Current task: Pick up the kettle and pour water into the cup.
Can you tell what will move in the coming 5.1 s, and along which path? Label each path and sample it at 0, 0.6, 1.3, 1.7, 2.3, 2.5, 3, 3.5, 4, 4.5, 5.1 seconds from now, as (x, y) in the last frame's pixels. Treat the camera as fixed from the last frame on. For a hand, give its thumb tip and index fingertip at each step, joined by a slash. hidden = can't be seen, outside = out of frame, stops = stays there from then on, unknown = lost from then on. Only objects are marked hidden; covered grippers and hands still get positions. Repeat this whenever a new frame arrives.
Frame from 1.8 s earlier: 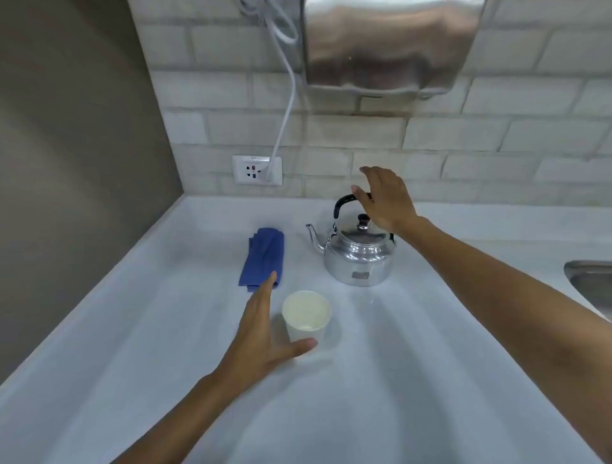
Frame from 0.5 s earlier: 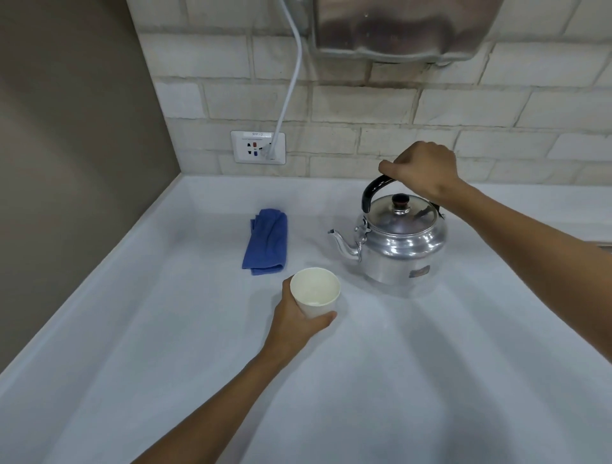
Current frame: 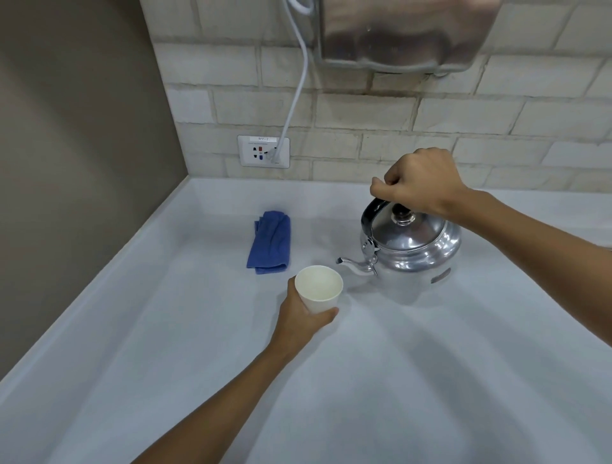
silver kettle with black handle: (411, 244) (404, 230) (411, 223) (415, 220) (420, 218) (422, 217) (425, 216) (426, 215) (415, 231) (399, 245) (365, 232)
right hand: (379, 181)/(414, 184) (360, 176)/(396, 186) (361, 169)/(400, 176) (364, 166)/(404, 172) (369, 159)/(408, 166) (371, 158)/(411, 165) (372, 157)/(412, 162) (375, 156)/(414, 163) (374, 170)/(409, 181) (381, 171)/(405, 193) (371, 170)/(385, 182)

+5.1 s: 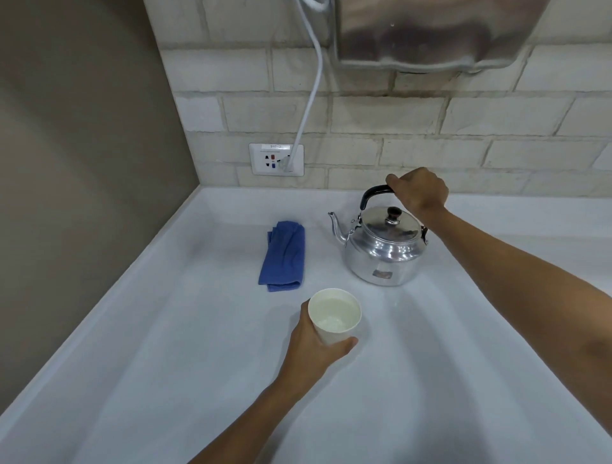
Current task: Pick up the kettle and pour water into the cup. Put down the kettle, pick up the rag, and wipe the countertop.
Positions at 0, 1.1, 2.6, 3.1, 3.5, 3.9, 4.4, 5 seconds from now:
folded blue rag: (284, 255) (284, 255) (279, 298) (245, 327) (224, 422) (274, 445) (326, 452) (339, 455)
left hand: (358, 341)/(325, 299) (274, 308)/(264, 269) (292, 289)/(291, 268) (257, 314)/(251, 289) (235, 405)/(234, 364) (296, 430)/(290, 385) (355, 458)/(342, 419) (270, 364)/(253, 332)
right hand: (393, 181)/(408, 195) (390, 326)/(404, 301) (386, 326)/(401, 299) (385, 327)/(401, 300) (386, 328)/(401, 301) (386, 328)/(401, 301) (387, 327)/(402, 300) (329, 400)/(356, 356)

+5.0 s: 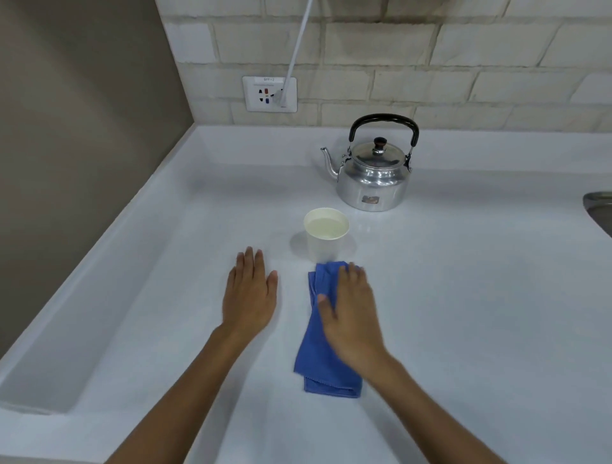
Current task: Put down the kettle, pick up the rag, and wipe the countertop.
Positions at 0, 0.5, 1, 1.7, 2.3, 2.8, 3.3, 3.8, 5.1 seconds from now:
folded blue rag: (330, 330) (381, 320) (390, 296) (384, 257) (424, 242) (422, 280) (366, 324) (370, 331) (267, 281)
left hand: (271, 272)/(256, 248) (275, 277)/(258, 252) (276, 276)/(259, 252) (278, 272)/(260, 251) (276, 275)/(259, 250) (276, 275)/(259, 251) (276, 275)/(258, 251) (370, 293)/(355, 262) (280, 266)/(286, 241)
right hand: (322, 291)/(345, 260) (381, 317)/(377, 284) (373, 290)/(373, 260) (372, 248)/(363, 227) (418, 232)/(412, 215) (418, 270)/(409, 247) (349, 310)/(354, 276) (397, 255)/(399, 235) (393, 263)/(395, 239)

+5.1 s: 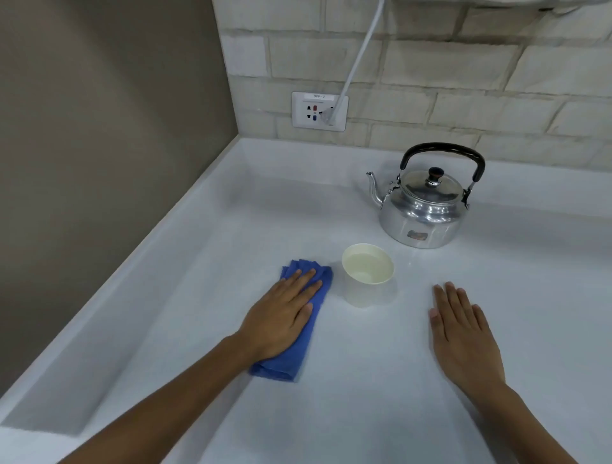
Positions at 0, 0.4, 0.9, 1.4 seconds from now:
folded blue rag: (295, 320) (323, 263) (318, 228) (318, 217)
left hand: (310, 301)/(319, 273) (340, 255)/(343, 232) (332, 218)/(338, 202) (333, 208)/(335, 189)

